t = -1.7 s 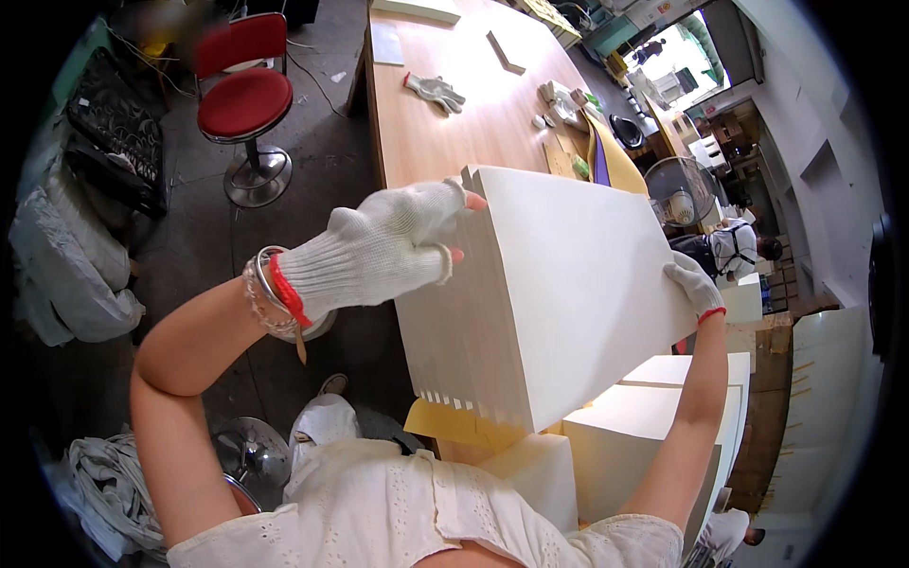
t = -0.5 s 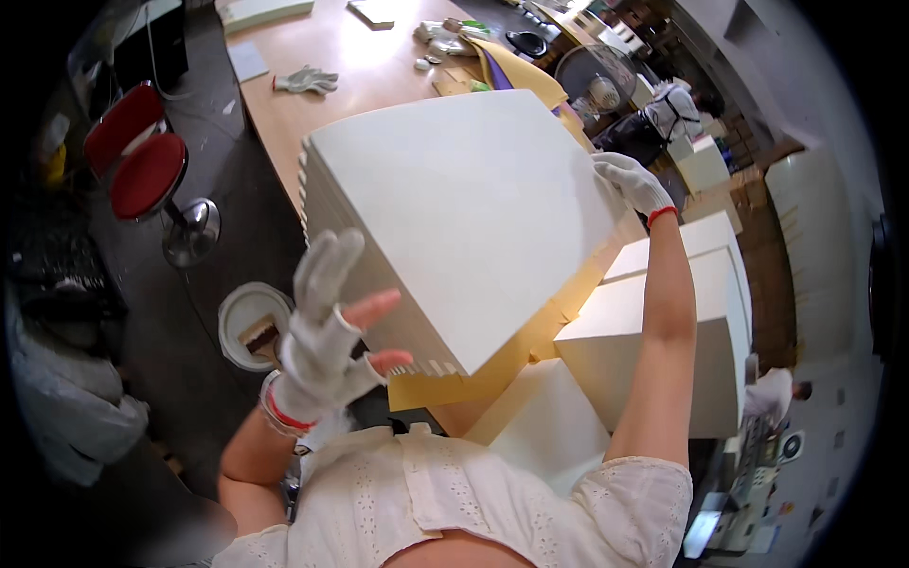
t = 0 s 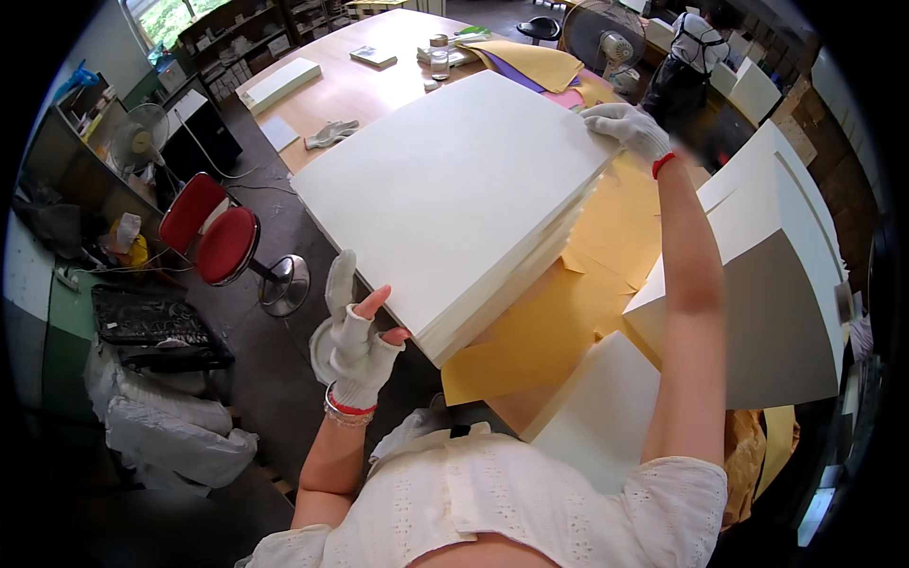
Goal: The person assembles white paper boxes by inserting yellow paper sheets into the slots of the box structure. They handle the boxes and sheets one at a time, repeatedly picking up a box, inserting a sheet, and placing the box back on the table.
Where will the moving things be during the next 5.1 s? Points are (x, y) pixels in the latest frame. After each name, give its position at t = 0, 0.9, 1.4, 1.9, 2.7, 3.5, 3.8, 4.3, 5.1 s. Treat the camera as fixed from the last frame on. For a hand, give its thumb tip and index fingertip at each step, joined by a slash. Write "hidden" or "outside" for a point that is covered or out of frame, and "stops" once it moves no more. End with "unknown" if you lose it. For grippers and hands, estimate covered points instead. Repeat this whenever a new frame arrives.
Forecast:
bundle of white paper sheets: (447, 199) (450, 190) (463, 183) (468, 177) (461, 187) (445, 172) (457, 171) (469, 186) (424, 187)
left hand: (407, 332)/(384, 288) (437, 338)/(379, 276) (449, 336)/(398, 275) (460, 336)/(402, 279) (285, 216)/(268, 187) (417, 80)/(423, 88) (423, 80)/(430, 82) (350, 111)/(359, 116) (317, 194)/(325, 174)
right hand: (589, 122)/(583, 120) (597, 124)/(589, 122) (606, 126)/(597, 120) (606, 121)/(598, 116) (646, 135)/(637, 131) (568, 209)/(570, 204) (567, 208)/(574, 202) (529, 272)/(554, 234) (425, 340)/(448, 290)

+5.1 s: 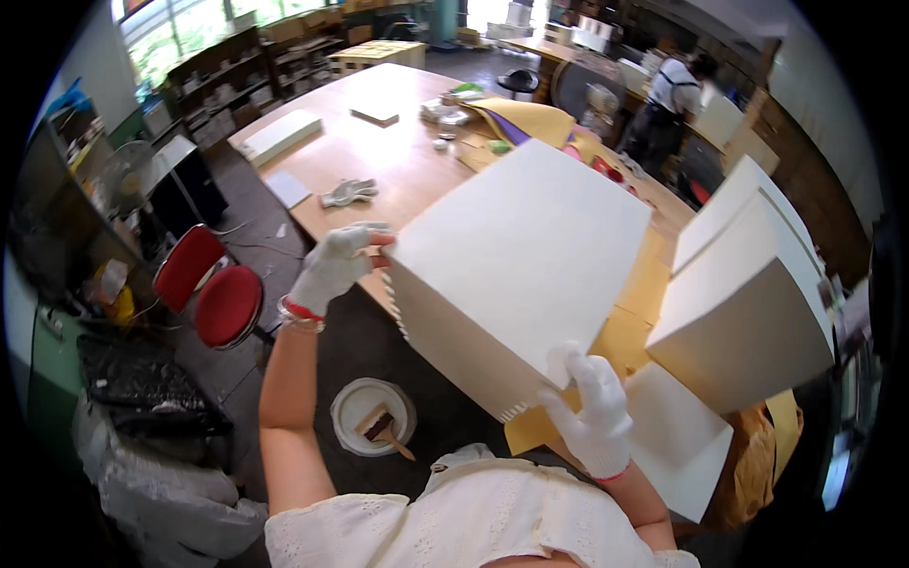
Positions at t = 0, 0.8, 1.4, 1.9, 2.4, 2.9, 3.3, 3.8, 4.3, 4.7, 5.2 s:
bundle of white paper sheets: (523, 256) (582, 241) stops
bundle of white paper sheets: (670, 437) (670, 437) (676, 442) (682, 442) (682, 441) (682, 441) (683, 444) (688, 456) (702, 378) (661, 315) (796, 324)
left hand: (379, 259)/(389, 238) (632, 500)/(639, 498) (664, 492)/(680, 487) (667, 494)/(682, 486) (666, 490)/(681, 485) (666, 490)/(681, 484) (667, 490)/(681, 485) (664, 494)/(691, 487) (690, 432)/(695, 415) (657, 363)/(639, 348) (761, 470)/(778, 455)
right hand: (538, 395)/(564, 346) (692, 516)/(691, 510) (647, 548)/(645, 537) (645, 539)/(645, 528) (643, 535)/(642, 526) (639, 535)/(641, 524) (638, 536)/(638, 524) (679, 519)/(684, 501) (640, 482)/(655, 459) (585, 482)/(605, 451) (639, 443)/(658, 410)

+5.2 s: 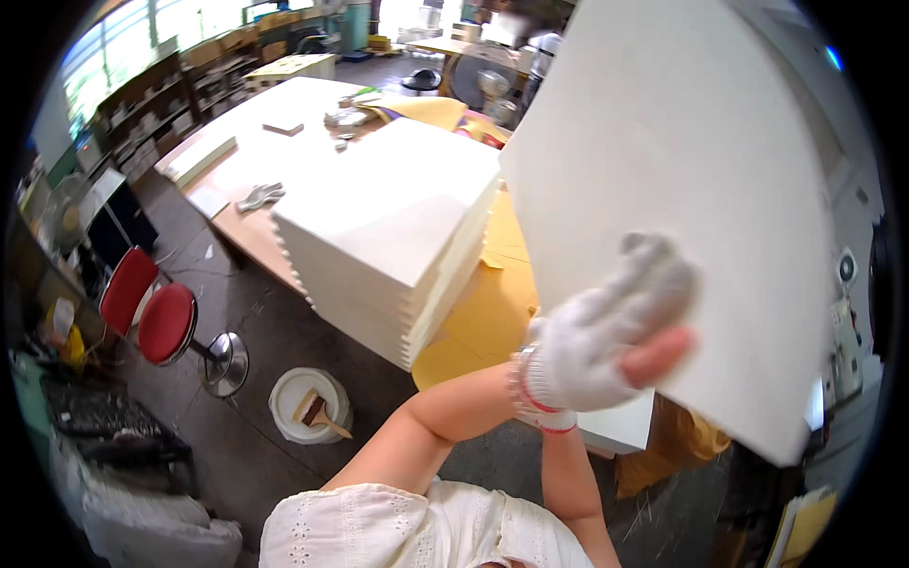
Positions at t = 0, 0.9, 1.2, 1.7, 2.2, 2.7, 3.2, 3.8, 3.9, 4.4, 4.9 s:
bundle of white paper sheets: (668, 213) (381, 187) (377, 189) (386, 185) (425, 175) stops
bundle of white paper sheets: (611, 419) (611, 419) (611, 419) (611, 419) (611, 419) (626, 398) (628, 398) (627, 398) (625, 392) (600, 290) (545, 235)
left hand: (638, 321)/(638, 289) (279, 207)/(283, 194) (274, 213)/(282, 194) (259, 213)/(266, 200) (527, 383)/(539, 366) (597, 421)/(603, 413) (601, 420)/(611, 414) (599, 420)/(616, 409) (599, 427)/(626, 416) (571, 338)/(563, 325) (535, 260)/(519, 245)
right hand: (537, 360)/(553, 330) (409, 259)/(432, 233) (399, 280)/(422, 251) (394, 289)/(408, 257) (561, 458)/(557, 450) (575, 476)/(571, 467) (602, 439)/(598, 425) (608, 439)/(610, 428) (608, 435)/(608, 423) (536, 406)/(538, 382) (509, 413)/(514, 385)

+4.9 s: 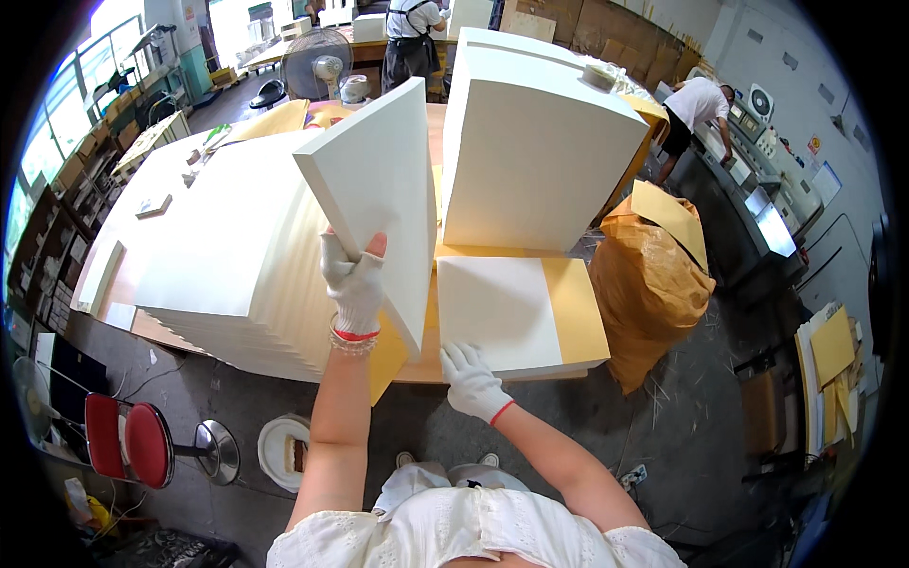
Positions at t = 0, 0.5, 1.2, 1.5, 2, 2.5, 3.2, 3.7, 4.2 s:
bundle of white paper sheets: (381, 199) (514, 91) (233, 215) (210, 229) (209, 231) (253, 190) stops
bundle of white paper sheets: (514, 312) (514, 312) (514, 312) (514, 312) (514, 312) (514, 312) (539, 307) stops
left hand: (378, 230)/(356, 223) (511, 250)/(486, 200) (151, 253)/(148, 235) (160, 299)/(155, 277) (151, 301)/(151, 284) (112, 329)/(108, 311) (546, 354)/(553, 343) stops
right hand: (455, 381)/(446, 352) (443, 301)/(454, 258) (280, 222)/(299, 208) (262, 316)/(274, 255) (259, 317)/(266, 264) (363, 375)/(363, 338) (592, 400)/(588, 391) (551, 369)/(542, 360) (551, 369)/(544, 353)

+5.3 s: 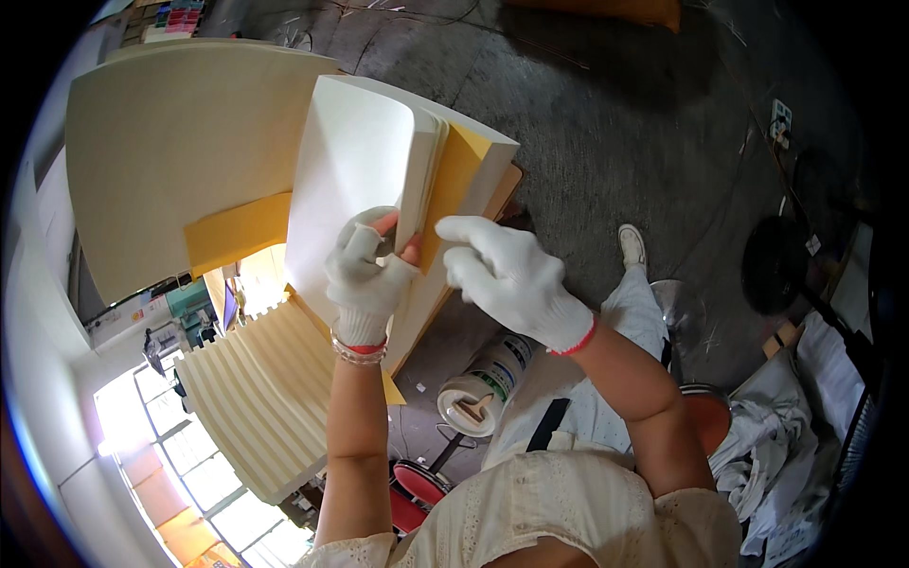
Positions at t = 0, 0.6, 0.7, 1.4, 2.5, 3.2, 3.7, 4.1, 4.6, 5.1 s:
bundle of white paper sheets: (351, 192) (235, 279) (220, 307) (218, 457) (232, 440) (237, 445) (211, 442) stops
bundle of white paper sheets: hidden (365, 232) (365, 232) (365, 232) (365, 232) (365, 232) (365, 232) (379, 186) (363, 195) (352, 194)
left hand: (417, 243)/(399, 216) (291, 352)/(271, 354) (279, 371)/(263, 377) (239, 481)/(235, 481) (272, 492)/(264, 484) (281, 487)/(275, 480) (308, 434)/(292, 430) (442, 233)/(425, 216) (424, 241)/(418, 216) (414, 237)/(404, 221)
right hand: (454, 258)/(447, 228) (383, 334)/(354, 301) (379, 346)/(343, 320) (389, 379)/(346, 346) (243, 476)/(231, 449) (269, 486)/(250, 478) (420, 392)/(419, 365) (515, 297)/(514, 278) (448, 275)/(446, 254) (473, 245)/(470, 203)

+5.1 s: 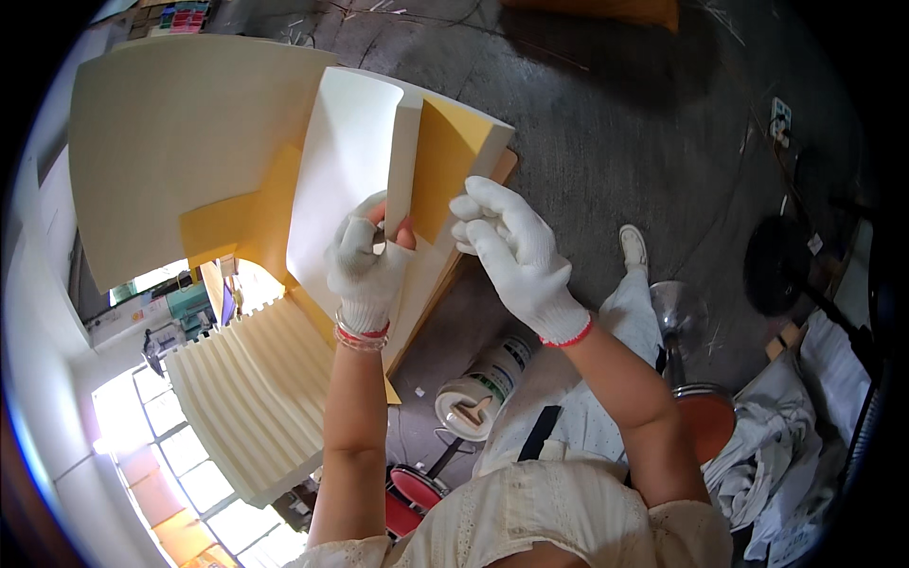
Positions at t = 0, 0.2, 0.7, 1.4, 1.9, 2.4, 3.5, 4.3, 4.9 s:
bundle of white paper sheets: (348, 182) (360, 195) (221, 311) (191, 417) (109, 429) (221, 439) (224, 445) (202, 439) (202, 439)
left hand: (409, 222)/(398, 205) (432, 228)/(389, 186) (275, 373)/(270, 380) (217, 476)/(215, 448) unknown
right hand: (468, 228)/(466, 187) (443, 219)/(425, 200) (392, 331)/(354, 318) (379, 364)/(340, 328) (165, 442)/(167, 437) (214, 457)/(207, 427) (253, 485)/(227, 474) (300, 481)/(264, 450) (524, 260)/(525, 241)

